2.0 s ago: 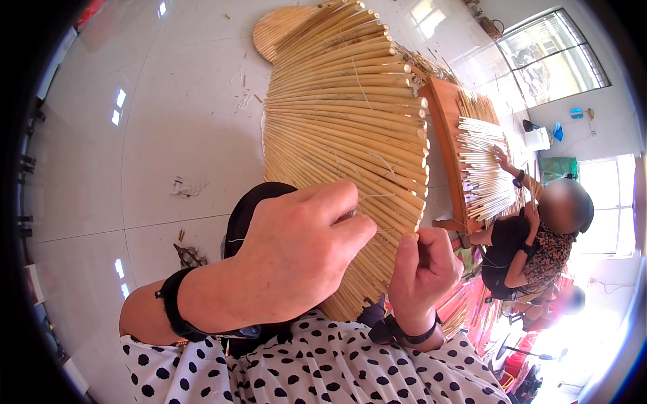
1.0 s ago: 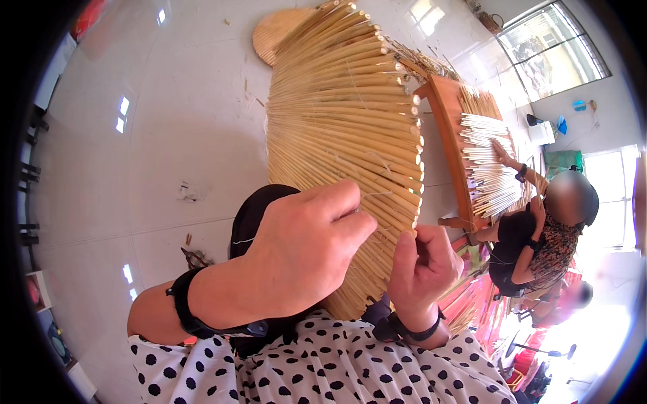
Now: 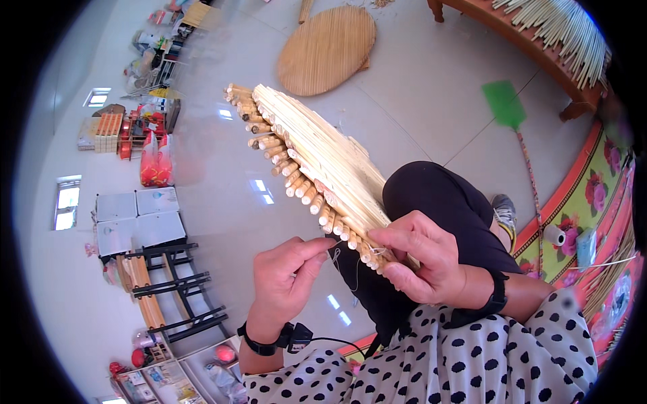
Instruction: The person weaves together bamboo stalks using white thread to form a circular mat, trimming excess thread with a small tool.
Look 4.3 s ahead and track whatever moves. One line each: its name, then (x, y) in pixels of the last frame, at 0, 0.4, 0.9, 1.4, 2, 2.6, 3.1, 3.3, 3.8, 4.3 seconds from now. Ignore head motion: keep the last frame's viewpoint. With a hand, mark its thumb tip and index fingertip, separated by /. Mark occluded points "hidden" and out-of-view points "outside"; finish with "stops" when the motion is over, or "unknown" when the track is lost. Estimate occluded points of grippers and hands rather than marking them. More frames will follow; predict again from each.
round stalk mat with untrimmed edge: (318, 174) (320, 165) (321, 165) (320, 167) (318, 167) (315, 169) (320, 166) (319, 167) (311, 162) (357, 177)
left hand: (322, 254)/(329, 243) (321, 249)/(327, 238) (326, 245)/(330, 239) (322, 253)/(324, 244) (324, 253)/(325, 246) (331, 251)/(329, 250) (329, 248)/(326, 243) (339, 242)/(334, 242) (310, 255)/(302, 231) (293, 169)/(317, 146)
right hand: (385, 267)/(373, 233) (386, 260)/(372, 233) (384, 261)/(370, 237) (382, 262)/(367, 229) (382, 261)/(368, 234) (381, 261)/(364, 237) (383, 273)/(371, 225) (382, 275)/(372, 228) (364, 279)/(352, 235) (368, 245)/(357, 211)

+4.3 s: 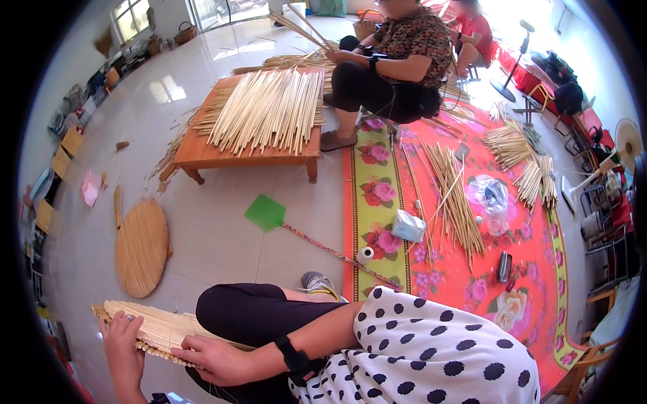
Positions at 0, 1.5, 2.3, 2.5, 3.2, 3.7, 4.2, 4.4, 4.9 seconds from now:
round stalk mat with untrimmed edge: (164, 331) (157, 289) (180, 310) (182, 308) (186, 309) (195, 303) (183, 309) stops
needle with white thread: hidden hidden (193, 326) (202, 325) hidden hidden hidden (214, 329) (210, 332)
left hand: (137, 342)/(137, 324) (154, 325)/(152, 334) (240, 327)/(197, 334) (255, 328)/(208, 332) (193, 351)/(183, 347) outside (287, 397)/(287, 401) (261, 403)/(262, 402) (239, 382)/(241, 386)
right hand: (200, 367)/(172, 348) (190, 309)/(175, 301) (210, 339)/(203, 317) (216, 336)/(222, 322) (219, 318)/(227, 314) (216, 294)/(226, 289) (217, 321)/(221, 316) (220, 326)/(222, 321) (217, 330)/(222, 324)

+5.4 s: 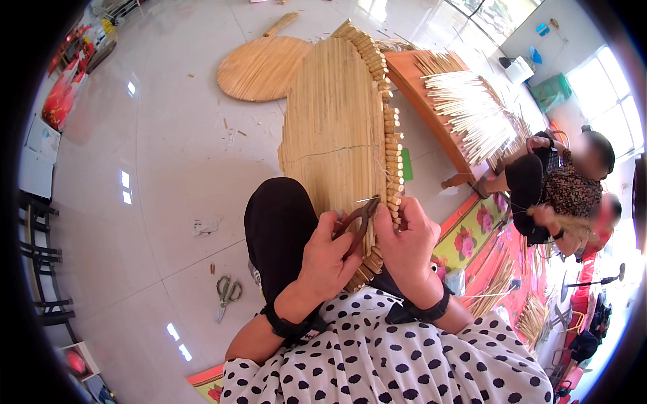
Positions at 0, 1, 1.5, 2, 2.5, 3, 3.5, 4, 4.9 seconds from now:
round stalk mat with untrimmed edge: (341, 151) (331, 153) (327, 153) (327, 153) (327, 153) (327, 153) (322, 151) (324, 150) (339, 130)
dark metal pliers: (358, 220) (315, 239) (317, 258) (201, 277) (221, 294) (221, 294) (221, 294) (221, 294) hidden
needle with white thread: (368, 199) (349, 225) (364, 227) (355, 213) (321, 275) (358, 239) (215, 260) (315, 219) (269, 194)
left hand: (354, 248)/(353, 241) (333, 254)/(326, 260) (332, 277)/(320, 271) (225, 280)/(222, 279) (222, 249)/(217, 239) (356, 261)/(360, 246) (187, 271)/(192, 265) (303, 222)/(300, 212) (295, 211)/(293, 223)
right hand: (378, 207)/(390, 206) (380, 206)/(391, 199) (364, 234)/(351, 223) (349, 240)/(344, 235) (336, 260)/(334, 254) (361, 250)/(359, 245) (388, 206)/(392, 188) (376, 207)/(386, 189) (360, 217)/(373, 196)

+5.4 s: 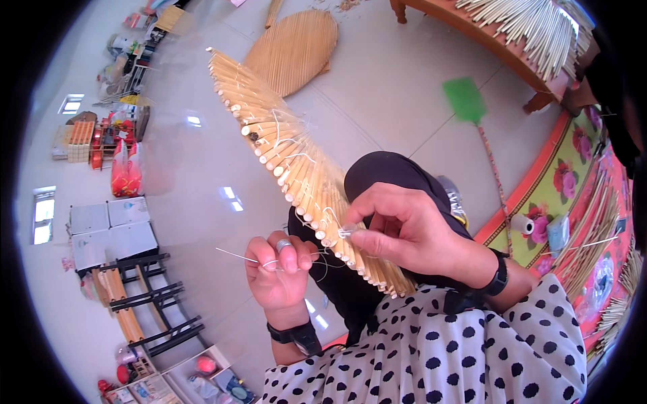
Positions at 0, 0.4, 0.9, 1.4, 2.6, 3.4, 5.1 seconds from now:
round stalk mat with untrimmed edge: (303, 177) (301, 174) (292, 176) (293, 177) (288, 179) (276, 189) (290, 186)
needle with white thread: (241, 257) (239, 252) (234, 263) (234, 266) (221, 276) (251, 244) hidden
left hand: (259, 268)/(269, 269) (256, 263)/(266, 265) (254, 274)/(263, 275) (254, 277)/(263, 278) (244, 284)/(252, 284) (260, 265)/(268, 263) unknown
right hand: (361, 232)/(355, 212) (392, 169)/(386, 184) (350, 256)/(350, 247) (349, 256)/(346, 248) (376, 253)/(373, 197) (350, 248)/(340, 221) (366, 240)/(371, 218)

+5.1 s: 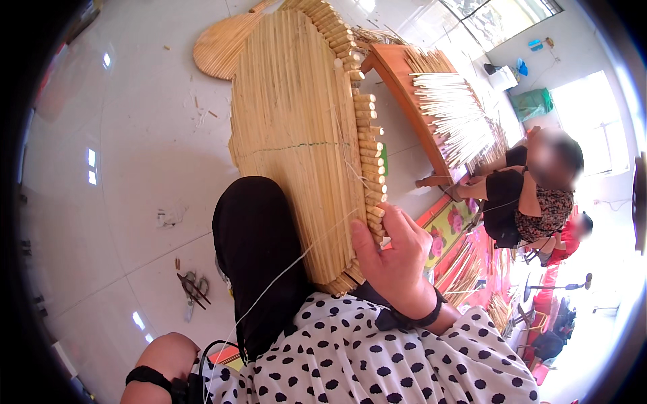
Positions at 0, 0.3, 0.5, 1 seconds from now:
needle with white thread: hidden (261, 274) (251, 287) (334, 217)
right hand: (357, 222)/(371, 202) (354, 226)/(373, 202) (345, 230)/(367, 208) (351, 228)/(370, 210)

